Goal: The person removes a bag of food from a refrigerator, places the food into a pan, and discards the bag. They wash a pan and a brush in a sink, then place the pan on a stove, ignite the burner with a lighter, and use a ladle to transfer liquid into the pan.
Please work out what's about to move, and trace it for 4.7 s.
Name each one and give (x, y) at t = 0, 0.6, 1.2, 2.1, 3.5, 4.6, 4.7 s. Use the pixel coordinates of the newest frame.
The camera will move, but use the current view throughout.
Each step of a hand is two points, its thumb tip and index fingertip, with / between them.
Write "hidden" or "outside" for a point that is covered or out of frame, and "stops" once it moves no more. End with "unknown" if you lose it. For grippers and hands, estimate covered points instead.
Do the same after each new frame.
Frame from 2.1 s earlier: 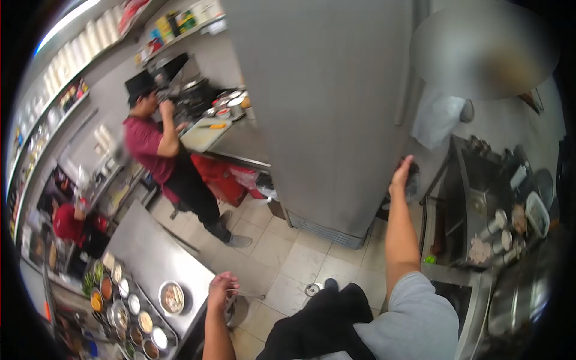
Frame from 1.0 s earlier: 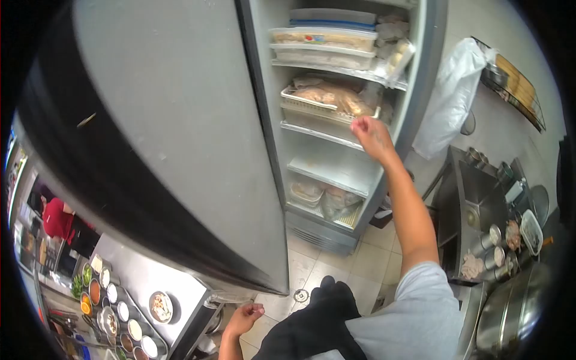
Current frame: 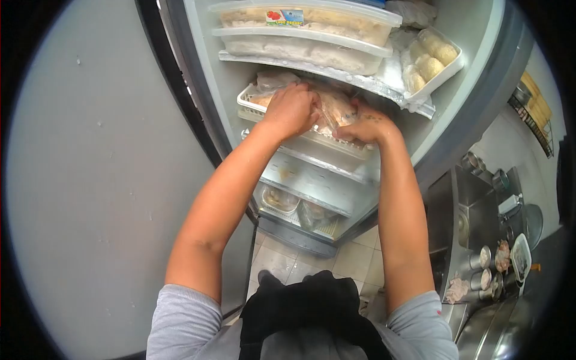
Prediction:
gray refrigerator door: (99, 180) (99, 180) (99, 180) (99, 180) (106, 224) hidden hidden
bag of frozen meat: (326, 106) (321, 86) (303, 81) (302, 84) outside hidden hidden
clear plastic bag: hidden (347, 120) (342, 117) (339, 115) outside outside outside
left hand: (317, 114)/(316, 105) (328, 90)/(315, 77) (318, 82)/(301, 68) (318, 86)/(300, 77) outside outside outside
right hand: (338, 128)/(349, 105) (358, 108)/(363, 106) (349, 138)/(354, 123) (361, 119)/(362, 110) (213, 354)/(206, 349) (248, 305)/(246, 295) (248, 298)/(246, 290)

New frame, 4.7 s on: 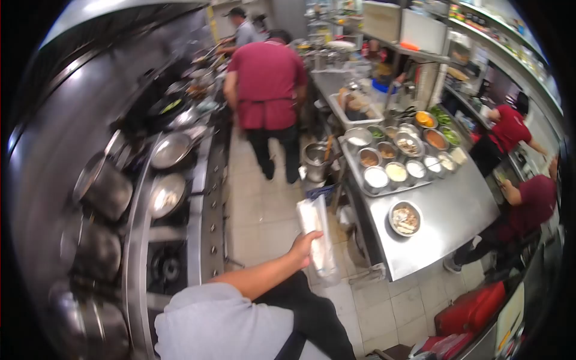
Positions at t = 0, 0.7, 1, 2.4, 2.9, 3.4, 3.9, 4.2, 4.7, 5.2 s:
clear plastic bag: (319, 238) (255, 195) (215, 150) (213, 115) (206, 113) (175, 133) (202, 254) (263, 276) (253, 253) (252, 236)
bunch of white spring rolls: (311, 232) (257, 194) (220, 161) (173, 152) (172, 146) (170, 150) (170, 150) (152, 121) (130, 144) (129, 154)
wire mesh strainer: (171, 148) (171, 148) (171, 148) (171, 148) (171, 148) (170, 154) (169, 151) (152, 121) (131, 145) (130, 155)
left hand: (320, 232)/(323, 229) (256, 194)/(252, 188) (210, 149)/(213, 148) (173, 143)/(164, 147) (169, 132)/(163, 136) (167, 136)/(167, 135) (185, 265)/(185, 269) (254, 287)/(257, 286) (245, 264)/(245, 266) (241, 242)/(244, 248)
right hand: (354, 342)/(360, 344) (258, 205)/(262, 193) (222, 143)/(221, 147) (212, 112)/(212, 111) (203, 112)/(205, 112) (201, 129)/(204, 125) (191, 138)/(195, 138) (176, 108)/(179, 107) (143, 128)/(146, 125) (155, 125)/(155, 133)

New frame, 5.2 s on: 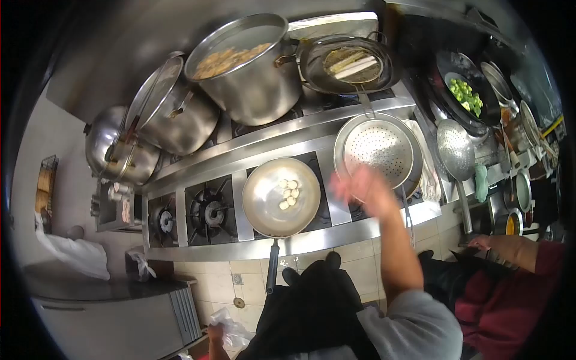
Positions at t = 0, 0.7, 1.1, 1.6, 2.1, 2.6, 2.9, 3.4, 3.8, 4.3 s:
clear plastic bag: (230, 329) (208, 325) (192, 311) (206, 315) (201, 319) (153, 278) (127, 269) (119, 267) (129, 263) (105, 254)
left hand: (222, 322)/(221, 320) (202, 314)/(198, 312) (196, 313)/(194, 310) (202, 307)/(199, 304) (185, 315)/(183, 311) (150, 289)/(148, 286) (125, 277)/(124, 278) (118, 271)/(119, 274) (129, 264)/(131, 266) (109, 243)/(110, 243)
right hand: (362, 175)/(344, 176) (389, 226)/(385, 222) (378, 233)/(370, 234) (378, 236)/(369, 238) (321, 307)/(325, 314) (199, 278)/(204, 278) (158, 270)/(162, 267) (148, 258)/(150, 257) (136, 254)/(139, 251) (131, 252)/(134, 251)

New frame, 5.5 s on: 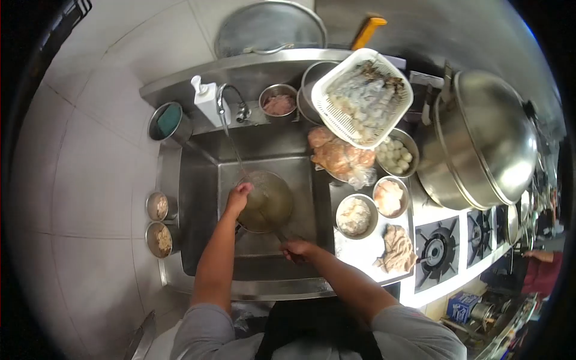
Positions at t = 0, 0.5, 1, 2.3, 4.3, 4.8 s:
long metal ladle: (272, 223) (281, 210) (280, 194) (283, 215) hidden hidden
left hand: (249, 184)/(250, 181) (258, 179)/(251, 168) (242, 154)/(241, 156) (244, 187)/(244, 171) unknown
right hand: (282, 246)/(283, 252) (311, 263)/(315, 262) (318, 242)/(320, 229) (309, 251)/(297, 247) (557, 206)/(558, 200) (521, 238)/(520, 232)

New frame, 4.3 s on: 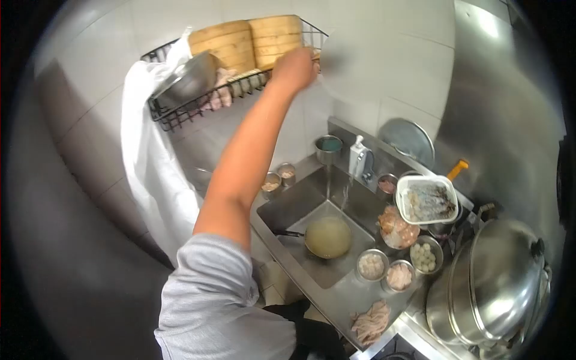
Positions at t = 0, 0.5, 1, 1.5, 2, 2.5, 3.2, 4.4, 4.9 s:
bamboo wok brush: (311, 61) (287, 34) (352, 157) (336, 231) (343, 240) (323, 238) (308, 235) (317, 235) (321, 236)
left hand: (318, 64)/(312, 60) (294, 39)/(271, 42) (376, 144)/(364, 135) (313, 223)/(306, 218) (297, 235)/(294, 234) (285, 231)/(285, 231) (286, 227)/(285, 228) (283, 237)/(283, 238) (285, 236)/(285, 236)

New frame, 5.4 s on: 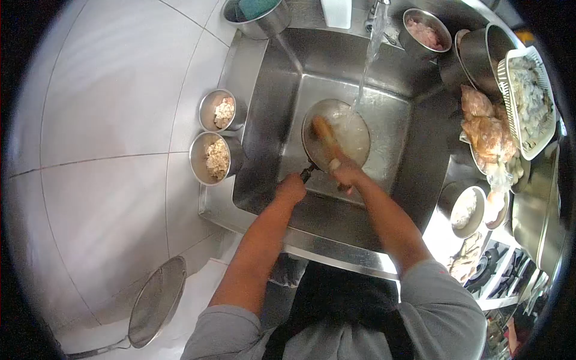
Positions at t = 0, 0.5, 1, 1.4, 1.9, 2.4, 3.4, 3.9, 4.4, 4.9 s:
frying pan with black handle: (336, 136) (337, 137) (337, 138) (336, 138) (336, 139) (336, 140) (339, 142) (338, 143) (364, 147) (357, 135)
bamboo wok brush: (328, 146) (337, 131) (330, 158) (341, 172) (365, 159) (344, 170) (323, 143) (344, 133) (429, 214) (381, 234)
left hand: (296, 181)/(294, 179) (297, 182)/(296, 180) (293, 179)/(291, 180) (288, 175)/(287, 173) (285, 176)/(284, 175) (286, 173)/(286, 173) (289, 178)/(287, 175) (292, 179)/(289, 177) (359, 193)/(353, 199) (322, 239)/(312, 233)
right hand: (334, 176)/(338, 152) (322, 144)/(334, 134) (342, 191)/(340, 168) (361, 197)/(352, 175) (382, 184)/(374, 160) (372, 198)/(357, 173) (315, 169)/(329, 145) (345, 162)/(350, 153) (421, 267)/(442, 218) (390, 273)/(404, 226)

